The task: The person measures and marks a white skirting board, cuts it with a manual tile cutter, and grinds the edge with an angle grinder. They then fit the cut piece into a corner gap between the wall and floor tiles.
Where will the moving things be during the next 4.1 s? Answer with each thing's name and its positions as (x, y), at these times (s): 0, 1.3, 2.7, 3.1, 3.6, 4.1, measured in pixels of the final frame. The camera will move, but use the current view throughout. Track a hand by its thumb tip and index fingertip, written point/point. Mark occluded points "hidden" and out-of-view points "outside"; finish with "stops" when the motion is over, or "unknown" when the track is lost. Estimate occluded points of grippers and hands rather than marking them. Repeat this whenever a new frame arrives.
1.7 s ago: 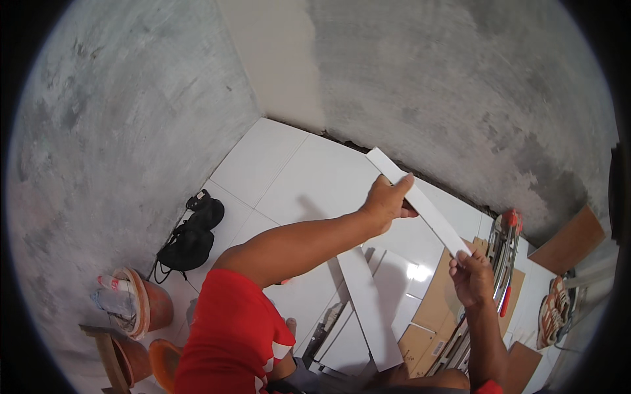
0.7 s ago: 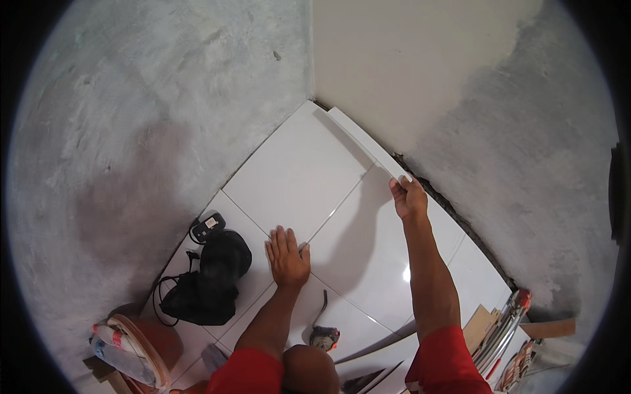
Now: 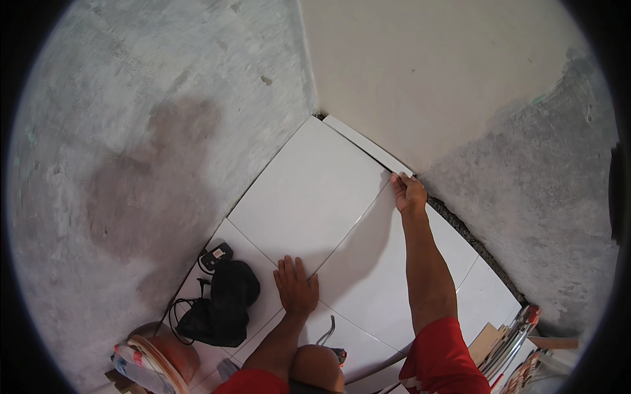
narrow white tile strip: (367, 146) (357, 142) stops
right hand: (403, 174)/(405, 172) (393, 169)/(396, 173) (390, 170)/(393, 173) (370, 172)/(383, 160) (332, 162)/(342, 140) (393, 170)/(395, 168)

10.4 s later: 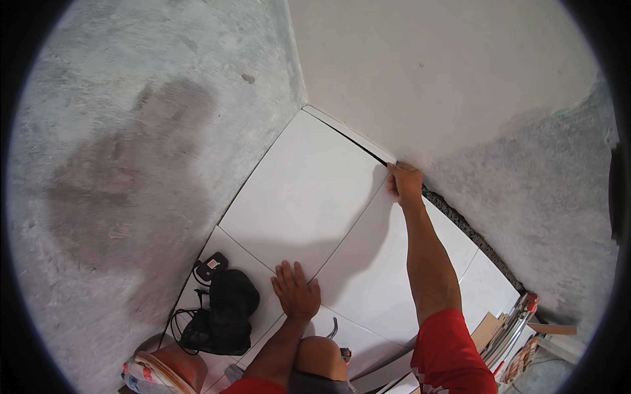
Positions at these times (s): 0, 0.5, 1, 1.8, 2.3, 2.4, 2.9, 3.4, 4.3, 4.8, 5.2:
right hand: (388, 161)/(391, 170) (388, 157)/(387, 161) (393, 149)/(387, 151) (398, 155)/(393, 157) (392, 158)/(389, 160) (389, 159)/(387, 161) stops

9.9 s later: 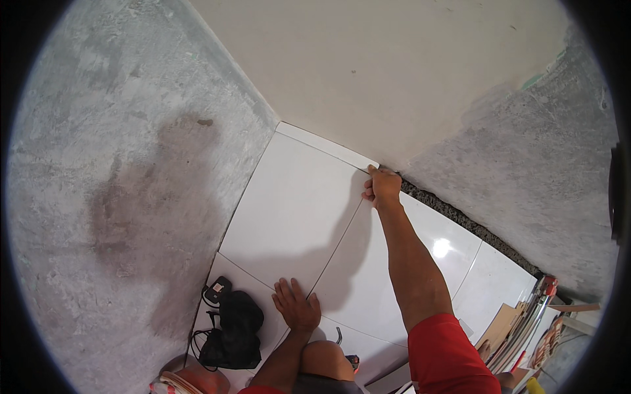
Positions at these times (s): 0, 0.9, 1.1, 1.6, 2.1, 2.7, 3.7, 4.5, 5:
narrow white tile strip: (328, 146) (328, 147) (328, 146) (328, 146) (328, 146) (327, 146) (330, 149) (359, 194) (520, 326)
right hand: (369, 166)/(370, 171) (369, 167)/(370, 171) (369, 167)/(370, 171) (369, 167)/(369, 171) (369, 167)/(370, 170) (369, 166)/(369, 171) (371, 169)/(372, 173) (398, 231)/(397, 240) (502, 388)/(497, 386)

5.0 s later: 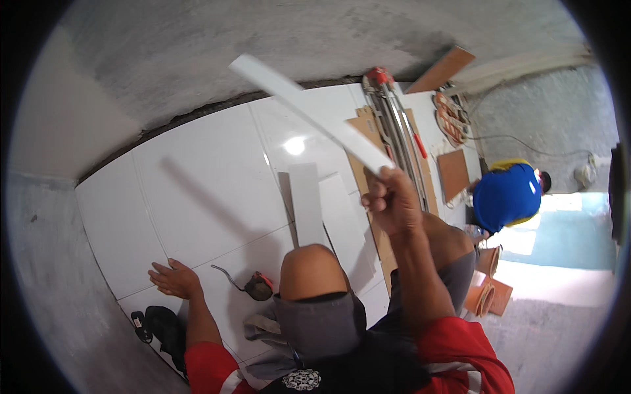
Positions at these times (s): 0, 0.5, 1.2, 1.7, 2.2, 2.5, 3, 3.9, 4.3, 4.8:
narrow white tile strip: (311, 110) (444, 145) (499, 231) (493, 233) (496, 233) (490, 240) (487, 252) (402, 251) stops
wide white tile strip: (308, 215) (308, 215) (305, 233) (311, 232) (335, 232) (326, 240) (330, 238) (387, 249) stops
left hand: (169, 260)/(152, 264) (164, 258)/(147, 261) (307, 180)/(262, 160) (300, 178)/(255, 161) (316, 185)/(271, 173) (304, 180)/(264, 168) (302, 185)/(275, 168) (357, 206)/(348, 189) (362, 211)/(355, 195) (370, 219)/(361, 203)
right hand: (385, 168)/(378, 173) (474, 218)/(467, 220) (487, 268)/(482, 261) (487, 275)/(482, 265) (489, 274)/(480, 264) (482, 274)/(471, 267) (484, 273)/(475, 269) (401, 272)/(396, 275) (424, 217)/(424, 218) (412, 205)/(412, 204)

